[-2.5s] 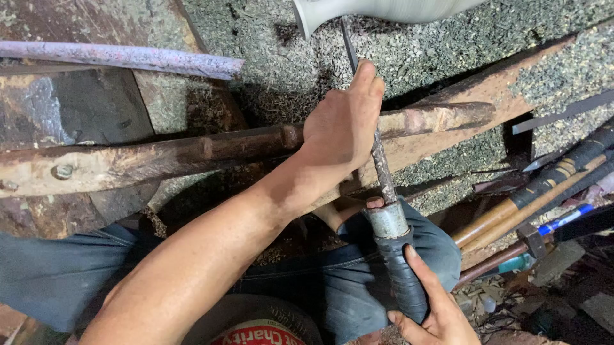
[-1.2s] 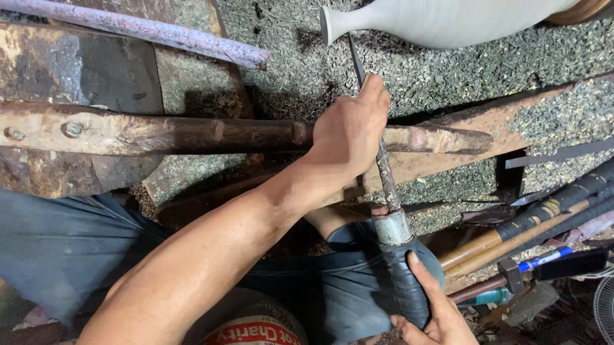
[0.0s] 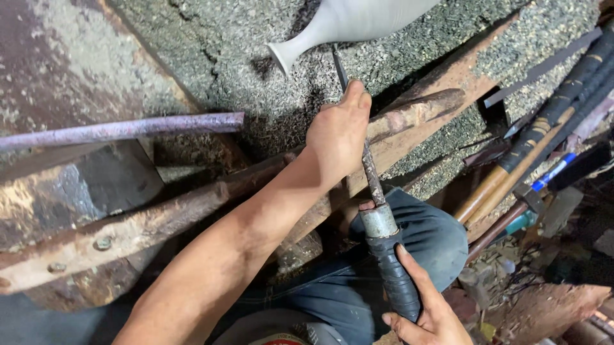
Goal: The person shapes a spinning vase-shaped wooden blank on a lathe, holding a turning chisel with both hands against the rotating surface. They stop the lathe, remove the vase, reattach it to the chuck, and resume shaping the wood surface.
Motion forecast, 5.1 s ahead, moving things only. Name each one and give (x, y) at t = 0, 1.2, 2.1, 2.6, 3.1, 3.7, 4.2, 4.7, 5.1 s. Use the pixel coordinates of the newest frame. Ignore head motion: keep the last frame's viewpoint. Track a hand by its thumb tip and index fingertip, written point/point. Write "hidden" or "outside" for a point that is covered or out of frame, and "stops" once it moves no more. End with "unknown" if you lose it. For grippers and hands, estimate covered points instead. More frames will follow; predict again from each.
turning chisel with black wrapped handle: (377, 199) (368, 206) (395, 190) (395, 192) (374, 207) (382, 203) (402, 186) (407, 170) (410, 170)
left hand: (338, 146)/(347, 103) (345, 145)/(349, 127) (350, 139)/(342, 121) (352, 145)/(349, 124) (343, 151)/(344, 129) (352, 144)/(347, 130) (354, 137)/(354, 117) (358, 128)/(343, 108) (360, 133)/(351, 115)
right hand: (387, 320)/(397, 250) (363, 327)/(381, 258) (422, 305)/(430, 243) (418, 308)/(430, 246) (370, 328)/(392, 268) (381, 325)/(404, 264) (428, 300)/(440, 243) (445, 276)/(448, 215) (447, 281)/(451, 219)

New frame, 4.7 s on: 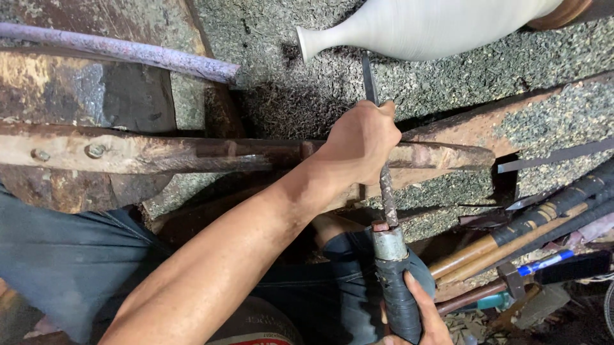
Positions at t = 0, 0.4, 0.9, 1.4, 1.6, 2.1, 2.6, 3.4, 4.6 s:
turning chisel with black wrapped handle: (390, 218) (392, 219) (370, 232) (351, 245) (356, 261) (399, 252) (385, 246) (394, 221) (392, 222)
long wooden tool rest bar with bolts: (245, 155) (245, 155) (245, 155) (245, 155) (245, 155) (278, 161) stops
left hand: (361, 160)/(356, 137) (361, 165)/(360, 145) (355, 173)/(357, 154) (347, 192)/(367, 164) (324, 193)/(331, 163) (288, 186)/(278, 133) (361, 176)/(390, 151) (376, 169)/(381, 147) (378, 167)/(378, 148)
right hand: (384, 336)/(410, 278) (383, 341)/(412, 282) outside/(376, 301) outside/(344, 312) outside/(363, 316) (415, 337)/(405, 315) (394, 340)/(392, 315) outside/(406, 287) (357, 342)/(399, 287)

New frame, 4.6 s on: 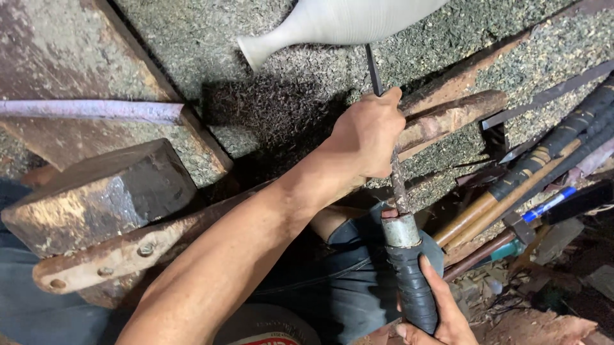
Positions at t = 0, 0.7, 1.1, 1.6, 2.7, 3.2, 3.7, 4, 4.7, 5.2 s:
turning chisel with black wrapped handle: (401, 207) (405, 208) (421, 195) (422, 189) (395, 211) (411, 209) (425, 207) (432, 206) (443, 179) (439, 180)
left hand: (374, 161)/(369, 142) (372, 161)/(368, 138) (382, 152)/(376, 131) (382, 146)/(364, 136) (374, 161)/(373, 143) (377, 63)/outside (386, 47)/outside (386, 84)/outside (403, 125)/(407, 102) (404, 127)/(411, 102)
right hand: (398, 326)/(423, 264) (408, 329)/(432, 263) (438, 308)/(455, 241) (445, 299)/(458, 233) (380, 328)/(407, 265) unknown

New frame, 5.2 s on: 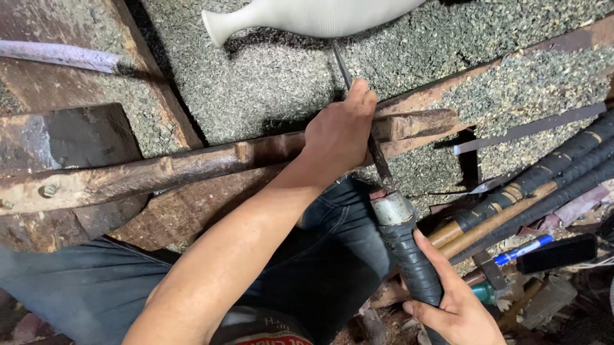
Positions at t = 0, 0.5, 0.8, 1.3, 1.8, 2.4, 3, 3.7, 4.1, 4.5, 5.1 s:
turning chisel with black wrapped handle: (388, 188) (372, 193) (367, 196) (386, 189) (401, 175) (398, 181) (377, 189) (362, 206) (354, 224) (351, 213) (409, 190)
left hand: (355, 130)/(364, 107) (350, 133)/(366, 107) (348, 139)/(370, 107) (354, 130)/(365, 109) (358, 118)/(366, 99) (367, 122)/(372, 107) (355, 145)/(371, 114) (343, 126)/(363, 73) (340, 50)/outside (334, 53)/outside (375, 116)/(392, 88)
right hand: (408, 308)/(416, 236) (373, 313)/(392, 244) (356, 315)/(381, 252) (394, 306)/(407, 236) (431, 289)/(433, 220) (420, 298)/(427, 227) (371, 305)/(396, 242) (347, 317)/(377, 254) (354, 319)/(381, 272) (365, 297)/(376, 260) (432, 319)/(439, 243)

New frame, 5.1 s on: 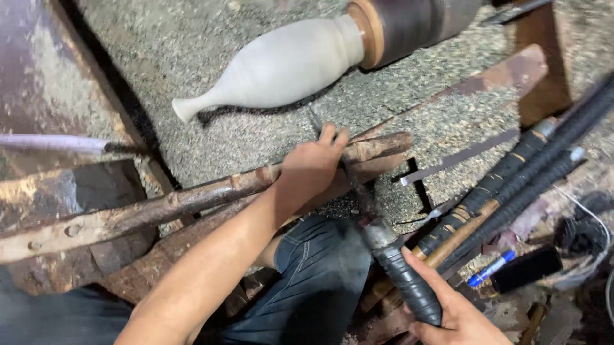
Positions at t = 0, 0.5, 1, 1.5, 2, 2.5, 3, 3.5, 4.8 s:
turning chisel with black wrapped handle: (370, 217) (379, 212) (368, 215) (353, 221) (364, 216) (380, 203) (377, 208) (364, 215) (353, 257)
left hand: (328, 159)/(338, 135) (327, 155)/(331, 137) (326, 157)/(332, 138) (325, 160)/(337, 138) (329, 157)/(338, 134) (330, 159)/(331, 136) (334, 162)/(336, 126) (332, 166)/(340, 132) (296, 111)/(271, 51)
right hand: (416, 337)/(410, 262) (442, 329)/(423, 258) (410, 328)/(404, 263) (362, 338)/(374, 269) (398, 337)/(398, 267) (448, 312)/(433, 248) (425, 322)/(420, 255) (389, 333)/(394, 263) (389, 309)/(381, 297)

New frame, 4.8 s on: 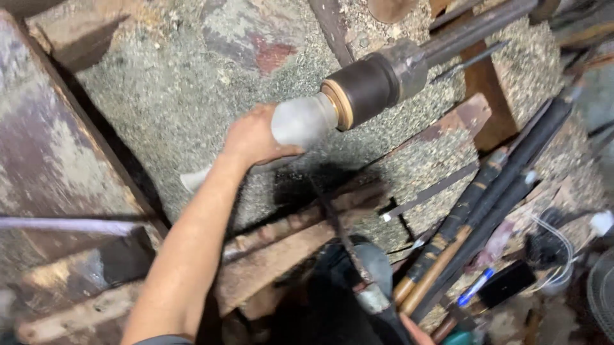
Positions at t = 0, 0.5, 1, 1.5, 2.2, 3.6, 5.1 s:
turning chisel with black wrapped handle: (363, 274) (376, 244) (392, 226) (387, 206) (379, 216) (382, 220) (369, 225)
long wooden tool rest bar with bolts: (197, 261) (218, 239) (237, 237) stops
left hand: (300, 156)/(273, 107) (242, 256)/(196, 237) (313, 200)/(326, 166) (330, 174)/(326, 163) (335, 173)/(334, 154) (340, 173)/(340, 157) (337, 178)/(343, 152)
right hand: (403, 322)/(395, 310) (430, 294)/(418, 276) (459, 327)/(440, 256) (463, 283)/(438, 228) (436, 307)/(420, 250) (438, 311)/(422, 255) (400, 321)/(397, 262)

